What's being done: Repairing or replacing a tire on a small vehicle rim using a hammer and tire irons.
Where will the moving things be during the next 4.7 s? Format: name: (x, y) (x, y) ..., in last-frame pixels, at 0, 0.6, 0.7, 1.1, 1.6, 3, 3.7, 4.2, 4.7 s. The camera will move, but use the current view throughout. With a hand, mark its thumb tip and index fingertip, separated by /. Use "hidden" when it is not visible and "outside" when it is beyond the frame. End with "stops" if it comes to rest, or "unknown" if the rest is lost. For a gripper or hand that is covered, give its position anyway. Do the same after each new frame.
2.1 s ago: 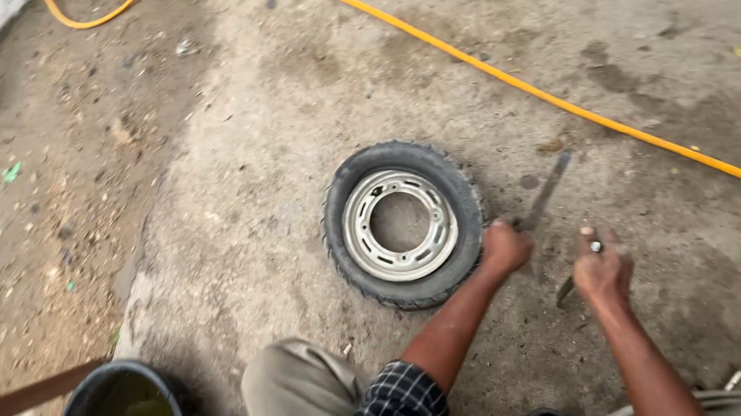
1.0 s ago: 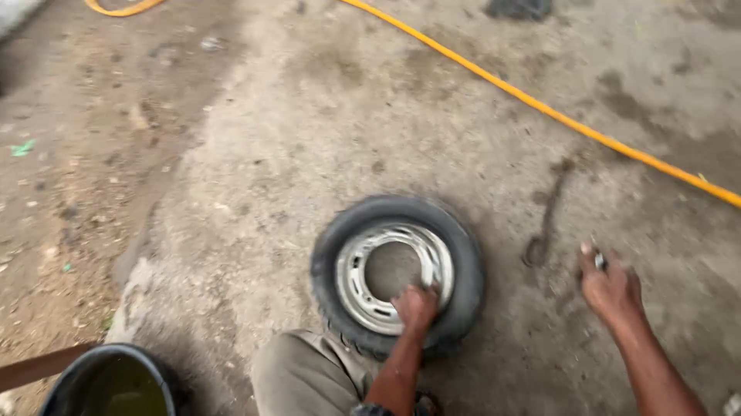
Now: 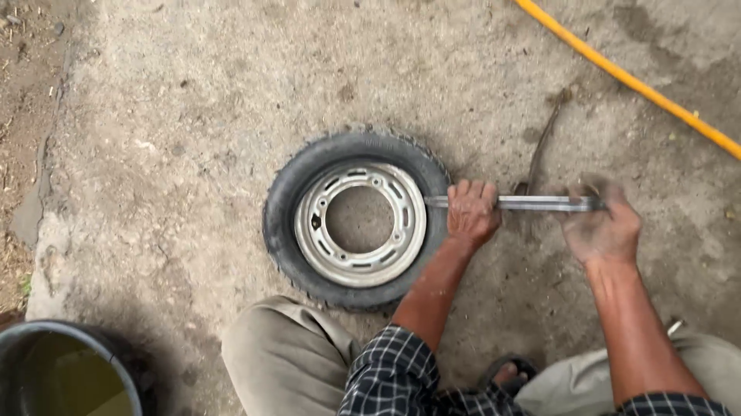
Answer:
small black tire on silver rim: (359, 220) (380, 231) (387, 230) (388, 238) (394, 253) (396, 251) (383, 238) stops
chrome tire iron: (515, 203) (523, 229) (530, 230) (531, 227) (481, 234) (435, 302) (538, 275) (530, 285) (528, 295)
left hand: (492, 203)/(489, 198) (510, 237)/(505, 213) (512, 239)/(505, 217) (504, 236)/(505, 210) (443, 270)/(429, 272) (425, 273)/(418, 265) (537, 259)/(524, 262) (530, 260)/(513, 248) (523, 269)/(516, 247)
right hand: (605, 184)/(586, 189) (613, 203)/(607, 215) (617, 205)/(611, 217) (634, 194)/(598, 224) (484, 207)/(479, 229) (430, 373)/(416, 366) (612, 274)/(599, 278) (582, 305)/(575, 303) (578, 322)/(571, 309)

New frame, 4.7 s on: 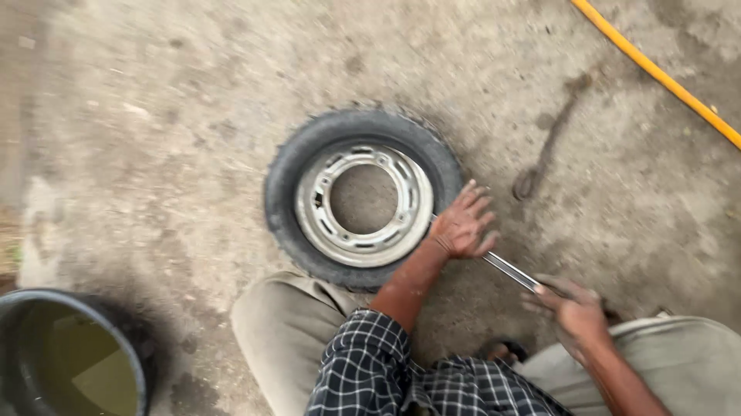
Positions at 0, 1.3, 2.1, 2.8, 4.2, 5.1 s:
small black tire on silver rim: (364, 198) (374, 191) (394, 170) (394, 170) (402, 180) (405, 170)
chrome tire iron: (498, 262) (336, 181) (551, 218) (534, 245) (348, 173) (523, 286)
left hand: (497, 238)/(493, 215) (434, 241)/(401, 216) (534, 198)/(513, 194) (538, 235)/(521, 222) (458, 221)/(435, 198) (540, 263)/(518, 264)
right hand: (542, 291)/(537, 277) (328, 188)/(322, 182) (627, 224)/(614, 223) (577, 267)/(572, 267) (354, 181)/(350, 173) (567, 325)/(558, 316)

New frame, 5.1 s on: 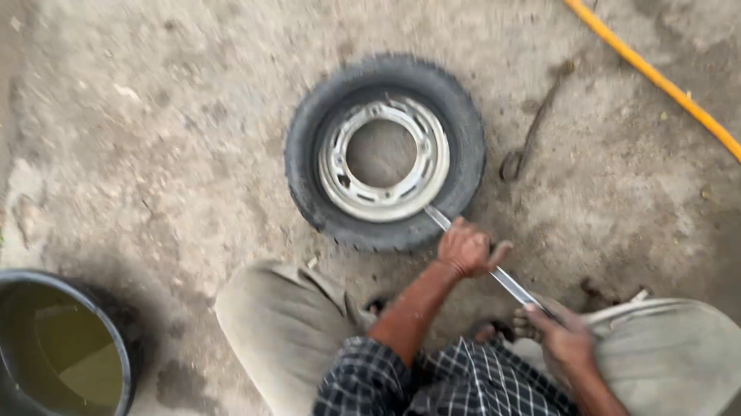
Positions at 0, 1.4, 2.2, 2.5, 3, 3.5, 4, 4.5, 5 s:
small black tire on silver rim: (384, 153) (395, 159) (368, 165) (392, 152) stops
chrome tire iron: (492, 269) (477, 214) (478, 202) (456, 262) (423, 283) (419, 281) (426, 274) (419, 267) (415, 268)
left hand: (510, 247)/(489, 249) (337, 142)/(282, 135) (330, 152)/(280, 136) (358, 171)/(317, 153) (413, 236)/(402, 238) (405, 231)/(414, 242) (413, 232)/(423, 244) (407, 220)/(415, 236) (405, 221)/(412, 236)
right hand: (531, 306)/(523, 298) (464, 197)/(453, 193) (517, 174)/(517, 175) (491, 287)/(485, 270) (442, 337)/(438, 322) (433, 321)/(441, 309) (441, 321)/(441, 302) (432, 310)/(431, 297) (425, 304)/(427, 279)

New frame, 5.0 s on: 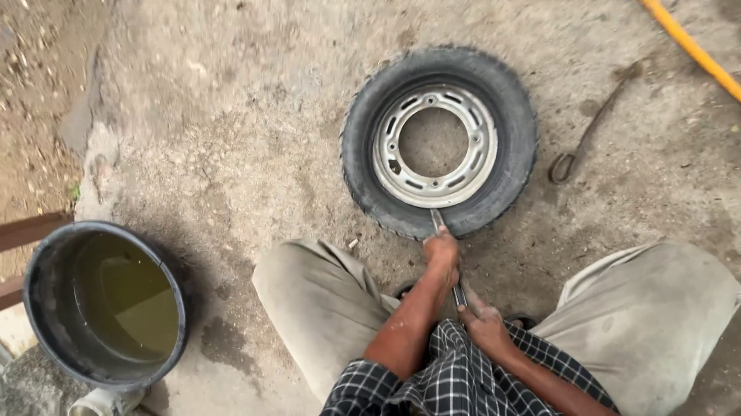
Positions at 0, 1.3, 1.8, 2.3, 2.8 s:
small black tire on silver rim: (438, 142) (435, 123) (439, 129) (434, 126) (429, 124)
chrome tire iron: (452, 272) (473, 126) (472, 131) (637, 128) (622, 135)
left hand: (443, 224)/(450, 239) (386, 112)/(335, 107) (375, 134)/(336, 113) (378, 134)/(328, 115) (370, 129)/(317, 107)
right hand: (461, 305)/(464, 281) (496, 132)/(533, 81) (469, 144)/(454, 130) (617, 113)/(653, 112) (598, 154)/(624, 149)

